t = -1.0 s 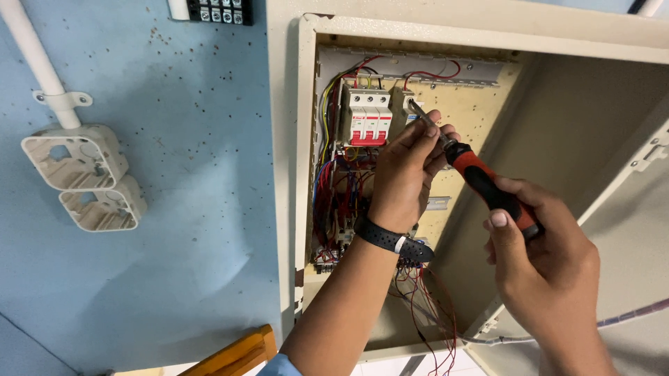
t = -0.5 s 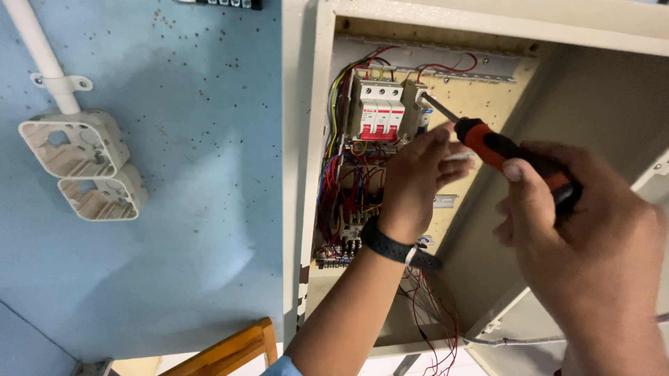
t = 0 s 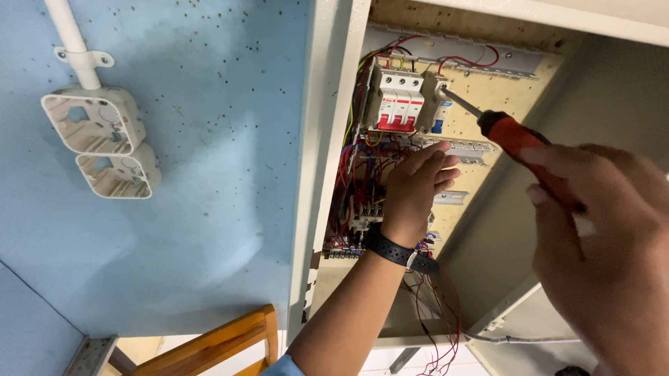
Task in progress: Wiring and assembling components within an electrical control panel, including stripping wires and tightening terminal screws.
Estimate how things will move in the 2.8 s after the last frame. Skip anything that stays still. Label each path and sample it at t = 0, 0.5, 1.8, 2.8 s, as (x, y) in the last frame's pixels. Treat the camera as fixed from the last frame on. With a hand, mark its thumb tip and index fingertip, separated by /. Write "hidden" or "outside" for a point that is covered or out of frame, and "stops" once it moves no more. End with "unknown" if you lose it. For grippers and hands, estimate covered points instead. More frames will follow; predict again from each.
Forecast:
red and black screwdriver: (515, 141) (506, 217) (478, 189) (473, 180)
left hand: (437, 151)/(448, 144) (433, 150)/(450, 140) (436, 302)/(436, 318) (419, 144)/(426, 128)
right hand: (545, 192)/(531, 155) (527, 255)/(542, 242) (508, 234)/(494, 205) (507, 210)/(504, 179)

